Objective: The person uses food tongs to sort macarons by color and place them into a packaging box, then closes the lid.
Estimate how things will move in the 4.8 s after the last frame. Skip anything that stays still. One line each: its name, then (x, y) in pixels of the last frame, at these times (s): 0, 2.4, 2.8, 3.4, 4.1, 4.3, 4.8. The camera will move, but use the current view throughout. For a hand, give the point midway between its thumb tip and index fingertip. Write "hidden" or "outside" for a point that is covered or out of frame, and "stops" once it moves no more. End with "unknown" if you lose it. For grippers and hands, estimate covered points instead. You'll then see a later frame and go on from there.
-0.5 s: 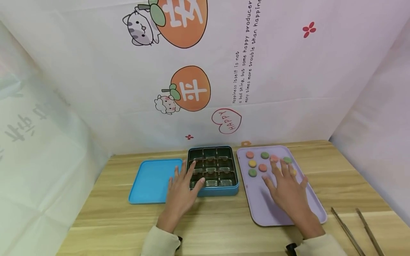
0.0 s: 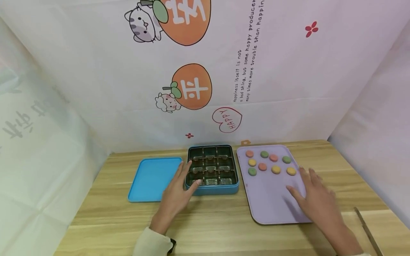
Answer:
metal food tongs: (367, 230) hidden (341, 211) (318, 192) (294, 179) (290, 179) (287, 177)
left hand: (200, 170) (198, 179) stops

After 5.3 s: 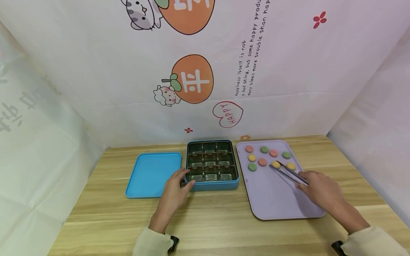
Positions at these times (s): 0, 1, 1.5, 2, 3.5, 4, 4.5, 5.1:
metal food tongs: (291, 175) (291, 176) (267, 171) (226, 181) (214, 182) (228, 175) (258, 172) (294, 177)
yellow macaron: (276, 165) (273, 164) (248, 158) (207, 170) (194, 178) stops
right hand: (302, 181) (300, 183) (276, 179) (237, 184) (229, 184) (243, 181) (272, 179) (307, 187)

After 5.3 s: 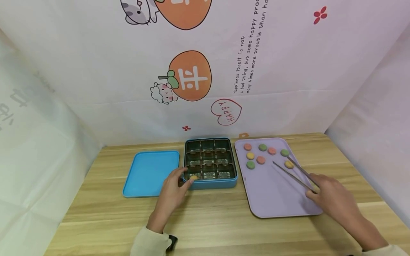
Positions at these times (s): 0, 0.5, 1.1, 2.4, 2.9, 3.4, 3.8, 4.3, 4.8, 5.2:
metal food tongs: (298, 176) (302, 177) (300, 176) (300, 176) (293, 174) (269, 168) (244, 167) (213, 167) (211, 165) (209, 165)
yellow macaron: (289, 164) (289, 164) (289, 164) (282, 162) (273, 158) (250, 152) (224, 153) (198, 158) (195, 157) (193, 157)
right hand: (312, 183) (317, 184) (317, 183) (314, 185) (306, 182) (283, 175) (257, 174) (230, 170) (226, 168) (224, 169)

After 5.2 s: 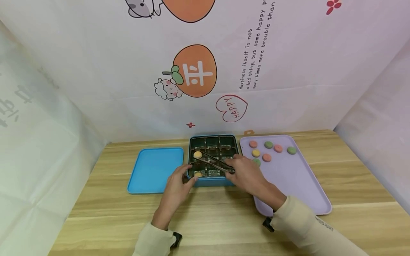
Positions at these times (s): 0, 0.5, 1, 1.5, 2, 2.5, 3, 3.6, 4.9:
metal food tongs: (214, 163) (215, 164) (216, 163) (222, 163) (246, 155) (263, 157) (267, 160) (268, 162) (266, 158)
right hand: (229, 167) (230, 169) (231, 168) (238, 167) (260, 163) (276, 165) (281, 168) stops

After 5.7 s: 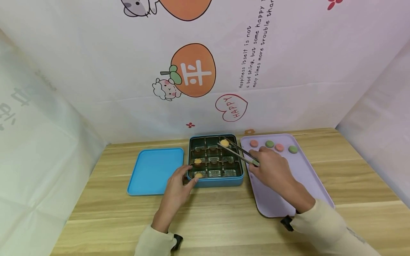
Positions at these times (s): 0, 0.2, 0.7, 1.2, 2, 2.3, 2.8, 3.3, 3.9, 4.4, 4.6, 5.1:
metal food tongs: (240, 154) (229, 153) (217, 152) (212, 150) (212, 150) (213, 150) (224, 151) (253, 156) (286, 170) (282, 167) stops
yellow macaron: (224, 143) (215, 144) (204, 144) (200, 143) (198, 149) stops
right hand: (254, 160) (245, 159) (231, 156) (223, 154) (223, 154) (224, 155) (241, 156) (268, 163) (301, 179) (297, 175) stops

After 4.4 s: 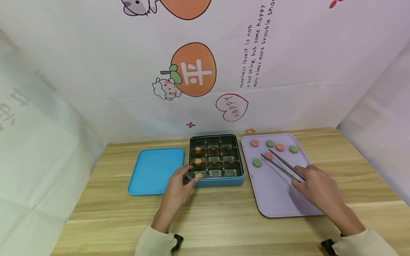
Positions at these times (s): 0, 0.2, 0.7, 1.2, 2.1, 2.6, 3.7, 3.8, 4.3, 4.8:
metal food tongs: (283, 166) (282, 166) (283, 166) (283, 167) (277, 163) (260, 169) (236, 178) (237, 179) (236, 180) (240, 180)
pink macaron: (268, 156) (268, 156) (269, 155) (268, 154) (259, 147) (239, 153) (217, 166) (217, 166) (213, 173) (213, 173)
right hand: (298, 175) (298, 175) (297, 176) (296, 177) (292, 172) (273, 177) (253, 186) stops

